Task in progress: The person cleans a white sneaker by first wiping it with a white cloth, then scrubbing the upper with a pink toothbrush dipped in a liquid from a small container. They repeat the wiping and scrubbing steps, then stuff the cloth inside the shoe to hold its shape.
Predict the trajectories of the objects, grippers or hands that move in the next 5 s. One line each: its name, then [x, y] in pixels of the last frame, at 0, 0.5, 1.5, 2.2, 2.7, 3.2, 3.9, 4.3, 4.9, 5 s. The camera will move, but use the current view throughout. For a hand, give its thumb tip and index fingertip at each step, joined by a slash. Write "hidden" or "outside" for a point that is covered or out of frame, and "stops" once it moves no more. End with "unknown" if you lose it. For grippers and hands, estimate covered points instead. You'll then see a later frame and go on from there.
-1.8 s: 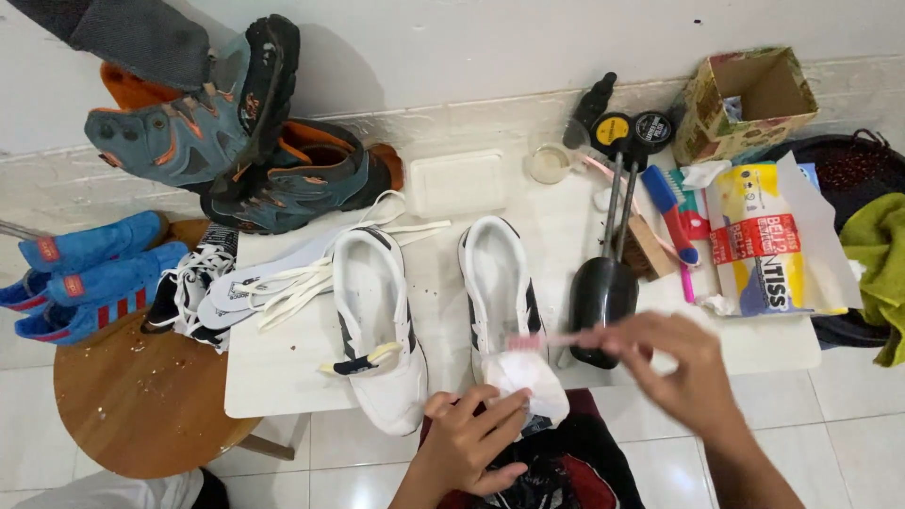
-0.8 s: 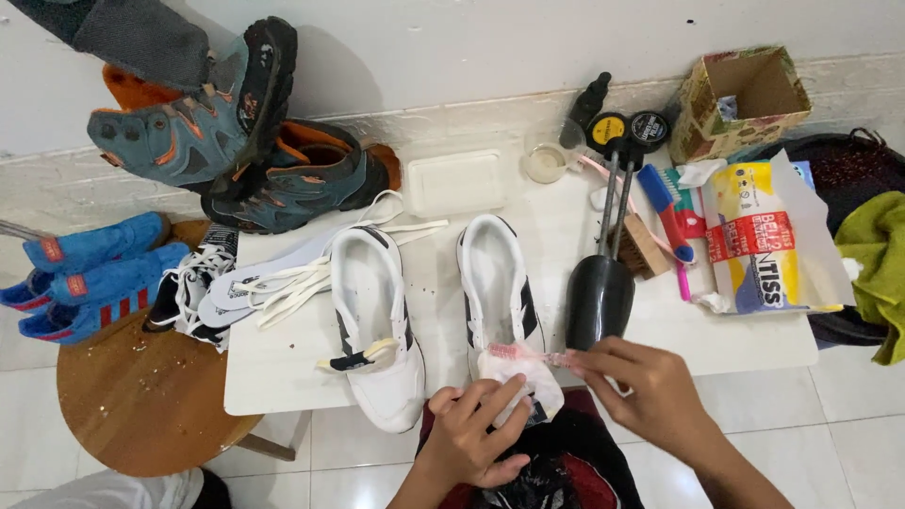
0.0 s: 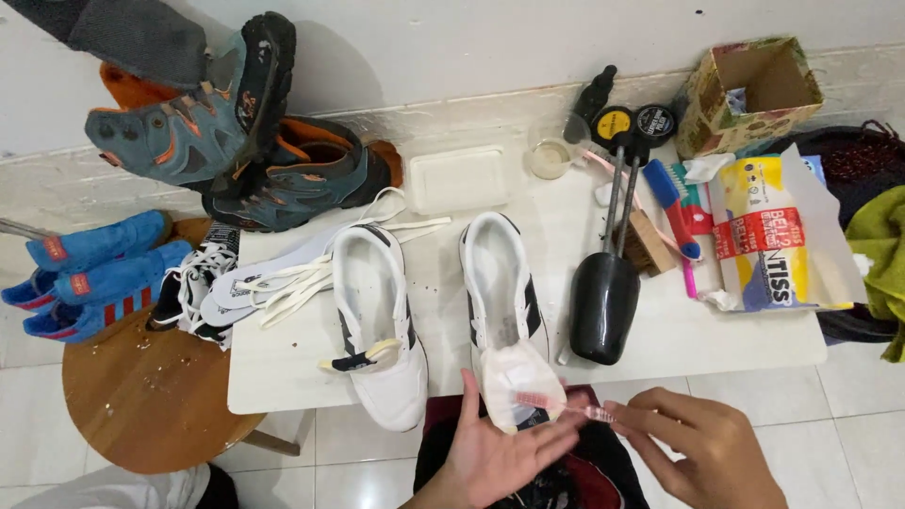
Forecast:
pink toothbrush: [588, 411] [568, 414] [539, 404] [584, 447] [671, 359] [695, 343] [705, 368] stops
white tissue sheet: [817, 226] [817, 226] [817, 226] [817, 226] [817, 226] [817, 226] [823, 200] [839, 213] [833, 216] [843, 210]
left hand: [463, 369]/[561, 378] [475, 358]/[547, 356] [477, 358]/[544, 358] [477, 357]/[543, 356] [442, 375]/[560, 364] [492, 489]/[514, 487] [498, 391]/[497, 376] [492, 345]/[481, 313] [512, 393]/[507, 361] [509, 396]/[503, 343]
right hand: [619, 425]/[607, 411] [594, 434]/[586, 420] [555, 420]/[548, 401] [606, 466]/[605, 454] [683, 385]/[682, 371] [695, 360]/[699, 350] [810, 227]/[840, 230] [827, 221]/[845, 233] [809, 238]/[846, 274] [824, 232]/[852, 262]

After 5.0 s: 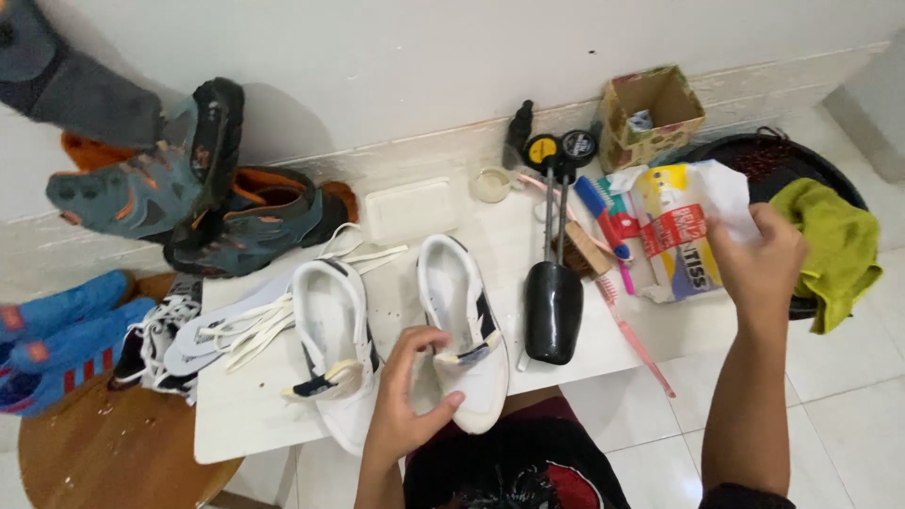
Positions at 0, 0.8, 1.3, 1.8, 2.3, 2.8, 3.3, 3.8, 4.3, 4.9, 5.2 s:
white tissue sheet: [725, 195] [569, 389] [507, 374] [485, 366] [539, 450] [469, 367] [459, 360] [442, 393] [443, 370] [457, 345] [467, 359]
left hand: [458, 388]/[448, 341] [505, 424]/[509, 276] [420, 399]/[338, 303] [421, 408]/[398, 386] [455, 478]/[451, 470] [455, 399]/[450, 398] [440, 372]/[439, 374] [440, 390]/[442, 392] [436, 375]/[431, 366] [467, 389]/[444, 365] [460, 395]/[426, 367]
right hand: [717, 217]/[742, 238] [615, 282]/[600, 243] [576, 359]/[600, 260] [579, 377]/[573, 346] [601, 443]/[614, 432] [472, 320]/[467, 316] [435, 343]/[460, 314] [430, 384]/[442, 366] [414, 336]/[431, 328] [395, 327]/[425, 305] [414, 350]/[441, 329]

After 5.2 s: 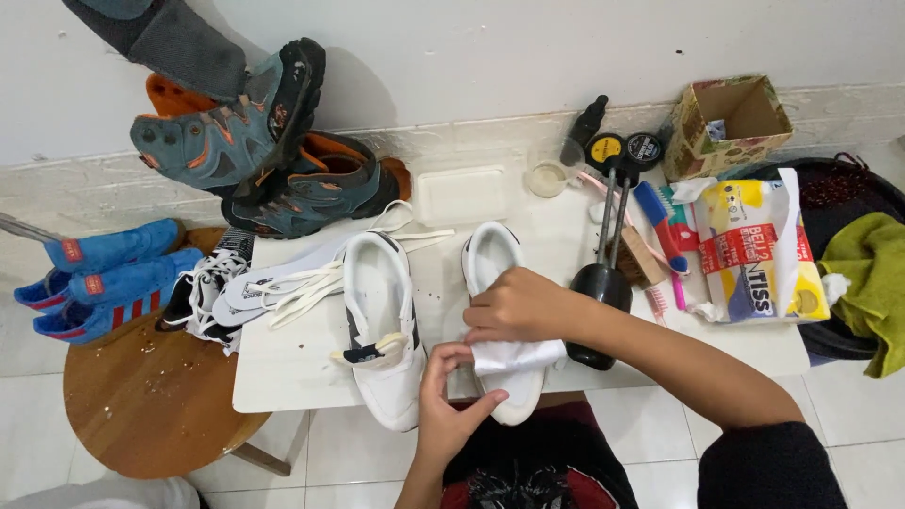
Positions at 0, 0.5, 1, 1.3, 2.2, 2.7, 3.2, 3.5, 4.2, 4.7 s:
pink toothbrush: [659, 307] [659, 307] [659, 307] [685, 340] [559, 378] [576, 336] [513, 188] [554, 206] [585, 342] [558, 345]
white tissue sheet: [516, 355] [526, 373] [537, 379] [527, 363] [520, 384] stops
white sneaker with black stripes: [502, 322] [503, 319] [516, 314] [518, 313] [507, 313] stops
left hand: [504, 390]/[473, 357] [532, 414]/[507, 396] [549, 412]/[514, 391] [487, 411]/[487, 387] [482, 346]/[544, 353] [489, 346]/[539, 350] [481, 348]/[547, 348] [481, 345]/[546, 347] [497, 348]/[535, 341] [469, 342]/[540, 341]
right hand: [463, 338]/[492, 321] [509, 324]/[514, 317] [608, 361]/[573, 343] [684, 363]/[696, 361] [576, 450]/[566, 385] [614, 391]/[577, 344] [539, 211]/[528, 199] [568, 233]/[560, 217] [617, 390]/[596, 364] [596, 403]/[576, 371]

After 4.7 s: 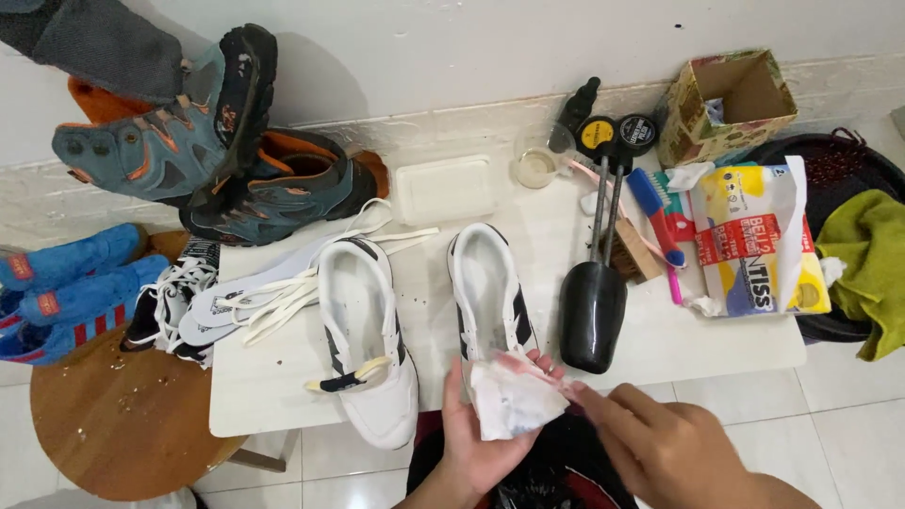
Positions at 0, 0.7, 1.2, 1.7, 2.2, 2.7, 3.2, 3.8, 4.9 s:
pink toothbrush: [559, 385] [522, 393] [577, 368] [632, 340] [520, 186] [587, 282] [591, 378] [564, 366] [494, 185]
left hand: [459, 356]/[534, 350] [453, 353]/[532, 353] [461, 352]/[535, 350] [492, 495]/[558, 490] [538, 423]/[511, 414] [531, 417]/[499, 415] [495, 405]/[507, 423] [497, 411]/[504, 435] [536, 437]/[507, 425]
right hand: [596, 420]/[574, 387] [568, 421]/[536, 391] [609, 403]/[582, 367] [666, 373]/[651, 336] [541, 206]/[529, 194] [612, 296]/[626, 307] [628, 395]/[597, 372] [599, 385]/[571, 366] [513, 185]/[502, 185]

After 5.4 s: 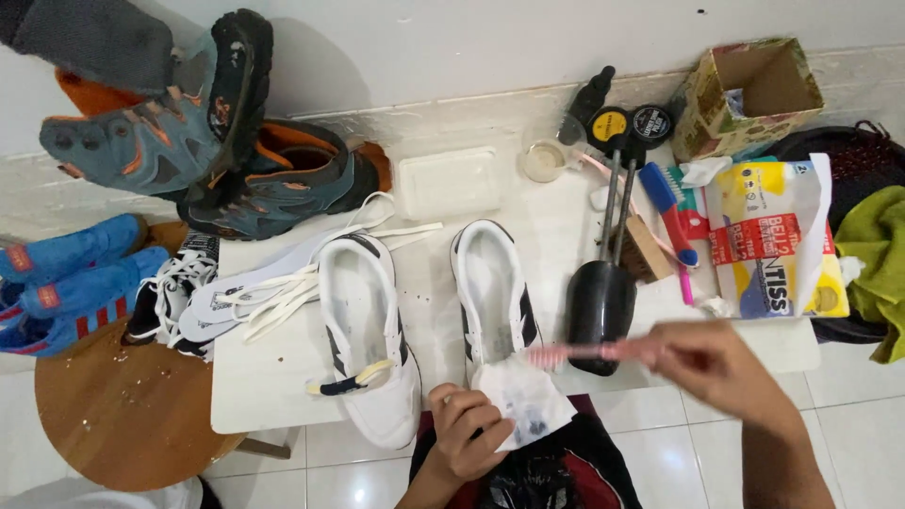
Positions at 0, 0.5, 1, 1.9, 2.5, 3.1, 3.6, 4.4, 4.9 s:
pink toothbrush: [605, 351] [594, 358] [559, 341] [572, 351] [533, 373] [546, 372] [551, 404] [559, 394] [500, 194]
white tissue sheet: [525, 402] [523, 392] [500, 352] [508, 352] [510, 357] [509, 363] [503, 352] [502, 347] [500, 345]
left hand: [491, 419]/[510, 421] [513, 401]/[498, 405] [502, 346]/[476, 349] [513, 351]/[498, 306] [518, 349]/[524, 317] [468, 339]/[513, 324] [491, 327]/[507, 317] [488, 313]/[505, 318] [503, 331]/[511, 300]
right hand: [639, 354]/[609, 349] [636, 361]/[607, 353] [590, 372]/[581, 356] [591, 378]/[592, 366] [587, 394]/[552, 376] [574, 379]/[562, 378] [576, 404]/[567, 403] [578, 404]/[575, 401] [511, 200]/[505, 192]

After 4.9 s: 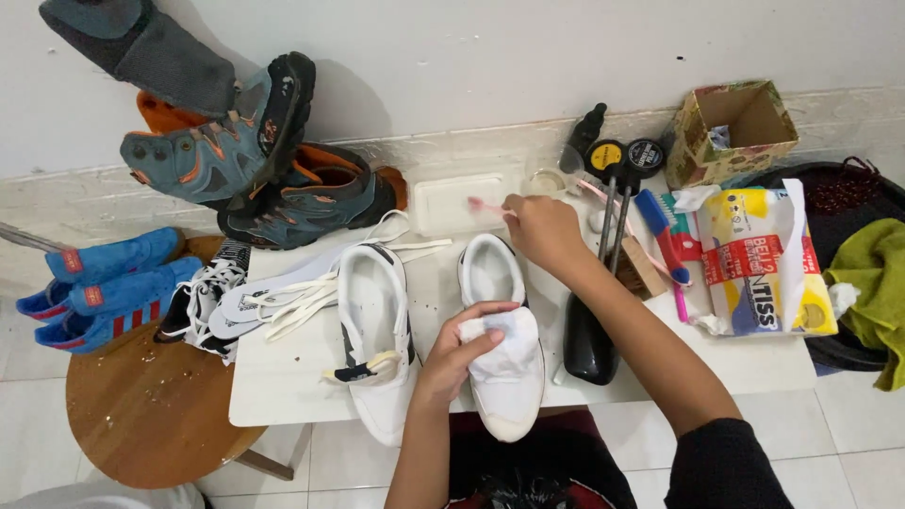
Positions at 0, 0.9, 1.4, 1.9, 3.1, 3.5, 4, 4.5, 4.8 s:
pink toothbrush: [506, 212] [563, 343] [565, 351] [572, 341] [529, 390] [530, 392] [530, 375] [535, 396] [574, 421]
left hand: [505, 329]/[513, 304] [491, 315]/[502, 309] [486, 314]/[498, 307] [483, 316]/[496, 307] [489, 325]/[505, 313] [490, 322]/[502, 310] [492, 324]/[505, 316] [489, 323]/[505, 311] [500, 358]/[520, 335]
right hand: [517, 217]/[511, 211] [584, 323]/[569, 323] [584, 336]/[581, 348] [593, 328]/[585, 334] [559, 412]/[537, 395] [564, 405]/[540, 387] [558, 384]/[538, 364] [561, 417]/[544, 398] [603, 423]/[593, 410]

